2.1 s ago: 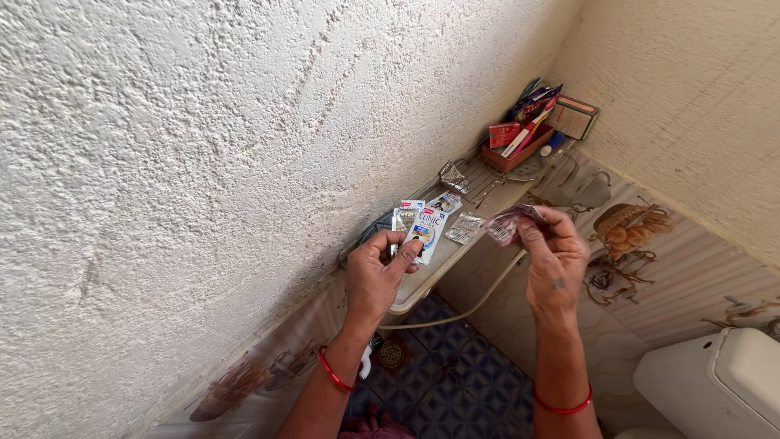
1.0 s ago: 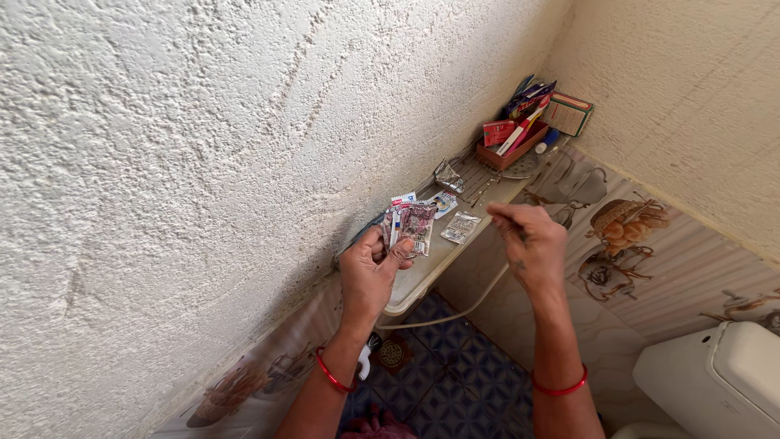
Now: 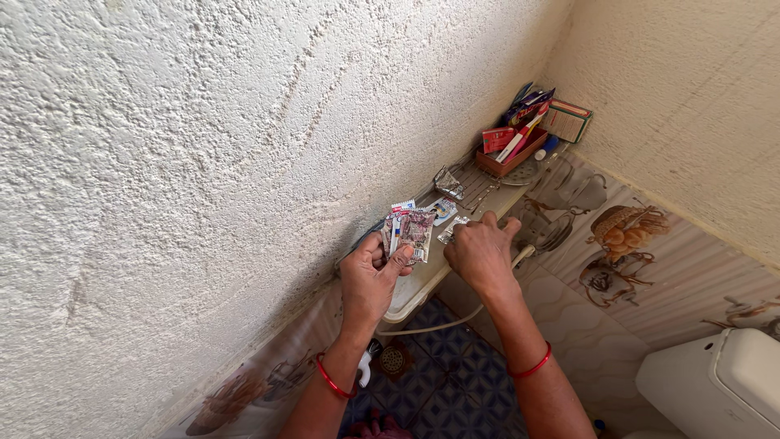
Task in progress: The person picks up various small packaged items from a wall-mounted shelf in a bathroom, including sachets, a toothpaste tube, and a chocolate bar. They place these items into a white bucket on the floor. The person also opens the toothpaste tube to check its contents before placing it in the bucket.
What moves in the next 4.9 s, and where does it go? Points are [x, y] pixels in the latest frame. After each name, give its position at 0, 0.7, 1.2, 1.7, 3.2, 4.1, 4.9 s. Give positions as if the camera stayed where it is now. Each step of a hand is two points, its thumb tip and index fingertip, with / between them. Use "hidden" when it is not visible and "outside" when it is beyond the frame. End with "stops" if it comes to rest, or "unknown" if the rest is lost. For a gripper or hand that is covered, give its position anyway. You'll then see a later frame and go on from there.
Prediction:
small shampoo sachet: [452, 229] [465, 217] [487, 220] [432, 228] [409, 229] [415, 231] hidden
small shampoo sachet: [442, 211] [442, 211] [442, 211] [442, 211] [441, 206] [472, 209] [404, 229]
right hand: [454, 249]/[465, 249] [487, 224]/[481, 224] [506, 240]/[502, 232] [442, 259]/[434, 247] [429, 242]/[437, 224] [487, 238]/[483, 235] [452, 239]/[448, 231]

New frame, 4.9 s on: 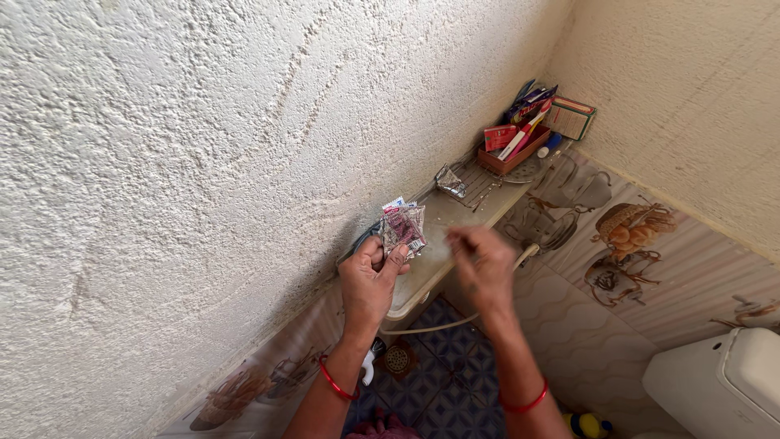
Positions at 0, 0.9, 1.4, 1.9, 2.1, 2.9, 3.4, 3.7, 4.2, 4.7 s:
bunch of shampoo sachets: [402, 228] [391, 229] [397, 227] [396, 229] [395, 228] [397, 227] [391, 230] [390, 230] [425, 235] [454, 264]
small shampoo sachet: [405, 228] [391, 230] [397, 228] [396, 229] [394, 228] [396, 229] [389, 230] [390, 231] [423, 236] [451, 263]
crumpled silver foil packet: [451, 183] [451, 183] [454, 178] [450, 177] [457, 181] [505, 164] [460, 169] [459, 181] stops
left hand: [405, 247]/[406, 241] [396, 249]/[395, 243] [400, 245]/[400, 242] [399, 247]/[398, 242] [398, 247]/[396, 240] [399, 244]/[399, 238] [393, 248]/[395, 243] [392, 247]/[394, 241] [424, 253]/[424, 249] [442, 282]/[438, 280]
right hand: [453, 238]/[450, 230] [461, 185]/[463, 160] [457, 177]/[458, 164] [448, 186]/[459, 171] [459, 174]/[459, 164] [509, 171]/[520, 144] [471, 158]/[466, 153] [479, 162]/[469, 143] [435, 259]/[431, 244] [458, 278]/[451, 270]

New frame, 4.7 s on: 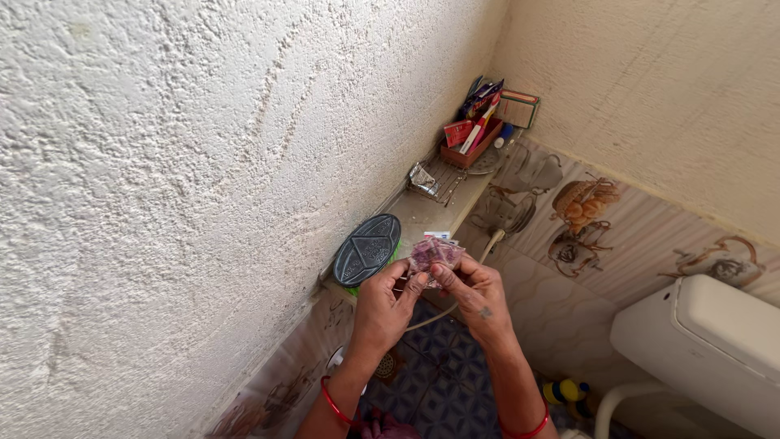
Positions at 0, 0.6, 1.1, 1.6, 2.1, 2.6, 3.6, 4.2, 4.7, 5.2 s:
bunch of shampoo sachets: [434, 256] [486, 318] outside outside outside outside outside hidden hidden hidden
left hand: [426, 276]/[421, 275] [477, 331]/[474, 330] outside outside outside outside outside [615, 422]/[627, 427] [524, 293]/[534, 289] [495, 229]/[502, 221]
right hand: [440, 269]/[432, 263] [499, 328]/[501, 314] outside outside outside outside outside outside/[645, 438] [540, 309]/[536, 297] [520, 229]/[512, 220]

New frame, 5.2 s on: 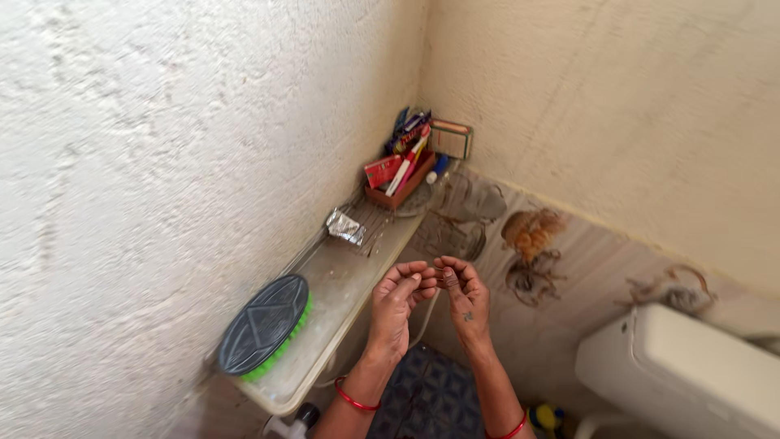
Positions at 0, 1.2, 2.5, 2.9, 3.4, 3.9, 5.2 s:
purple chocolate wrapper: [411, 128] [398, 122] [429, 191] [437, 198] [439, 202] [443, 209] [473, 376]
left hand: [415, 275]/[423, 266] [376, 219]/[378, 210] [425, 219]/[424, 215] [430, 232]/[422, 213] [430, 241]/[424, 219] [439, 242]/[433, 234] [439, 408]/[443, 401]
right hand: [448, 270]/[442, 259] [415, 120]/[404, 112] [436, 215]/[445, 187] [443, 207]/[461, 172] [454, 199]/[476, 166] [459, 210]/[471, 183] [501, 397]/[528, 370]

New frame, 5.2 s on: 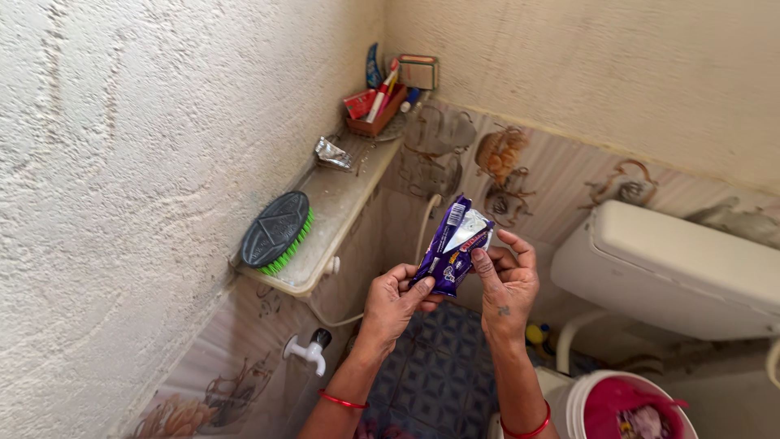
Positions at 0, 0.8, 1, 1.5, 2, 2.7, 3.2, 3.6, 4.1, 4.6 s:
purple chocolate wrapper: [455, 246] [537, 294] [531, 288] [516, 284] [506, 283] [403, 242] [422, 229] [403, 191] stops
small white bucket: hidden outside outside outside outside [469, 313] [446, 259] [453, 220] [476, 184] [514, 163]
left hand: [431, 278]/[433, 276] [536, 348]/[547, 339] [536, 346]/[548, 336] [533, 350]/[540, 336] [522, 356]/[529, 342] [413, 300]/[415, 297] [418, 262]/[413, 252] [417, 224]/[400, 208] [439, 215]/[402, 189] [426, 201]/[404, 177]
right hand: [478, 253]/[497, 232] [553, 409]/[548, 386] outside outside outside/[531, 436] [508, 304]/[509, 305] [482, 256]/[487, 258] [485, 222]/[486, 225] [504, 194]/[504, 200] [552, 174]/[552, 175]

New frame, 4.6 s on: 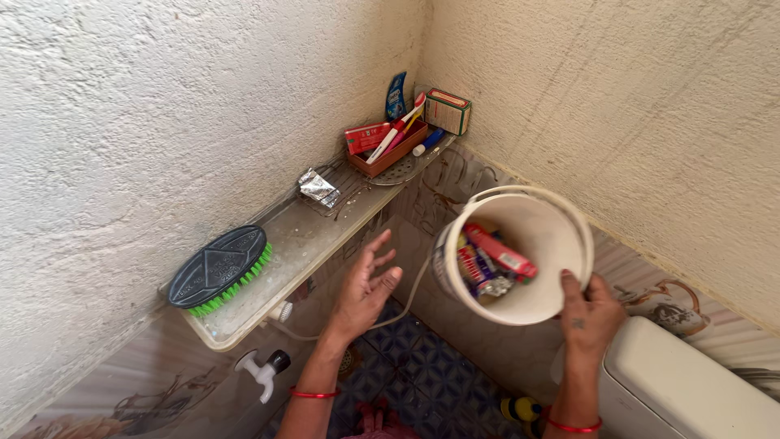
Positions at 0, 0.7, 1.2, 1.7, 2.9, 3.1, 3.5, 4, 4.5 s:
crumpled silver foil packet: [318, 188] [318, 188] [318, 188] [318, 188] [318, 188] [318, 188] [318, 188] [304, 203] [299, 200]
small white bucket: [514, 257] [449, 221] [419, 208] [417, 203] [403, 159] stops
red toothpaste tube: [367, 138] [367, 138] [367, 138] [367, 138] [367, 138] [367, 138] [367, 138] [370, 141] [410, 199]
wire soap rack: [335, 188] [335, 188] [335, 188] [335, 188] [335, 188] [335, 188] [344, 185] [321, 201] [312, 203]
left hand: [399, 271]/[387, 233] [412, 273]/[401, 255] [389, 267]/[376, 254] [394, 254]/[382, 237] [305, 210]/[291, 189] [307, 215]/[289, 193] [362, 214]/[345, 206] [323, 222]/[299, 236] [379, 210]/[371, 189]
right hand: [568, 274]/[570, 272] [478, 235]/[481, 236] [446, 203]/[452, 208] [446, 192]/[466, 206] [423, 172]/[426, 163] [361, 173]/[356, 164] [422, 164]/[404, 147] [385, 145]/[368, 126] [436, 223]/[429, 208]

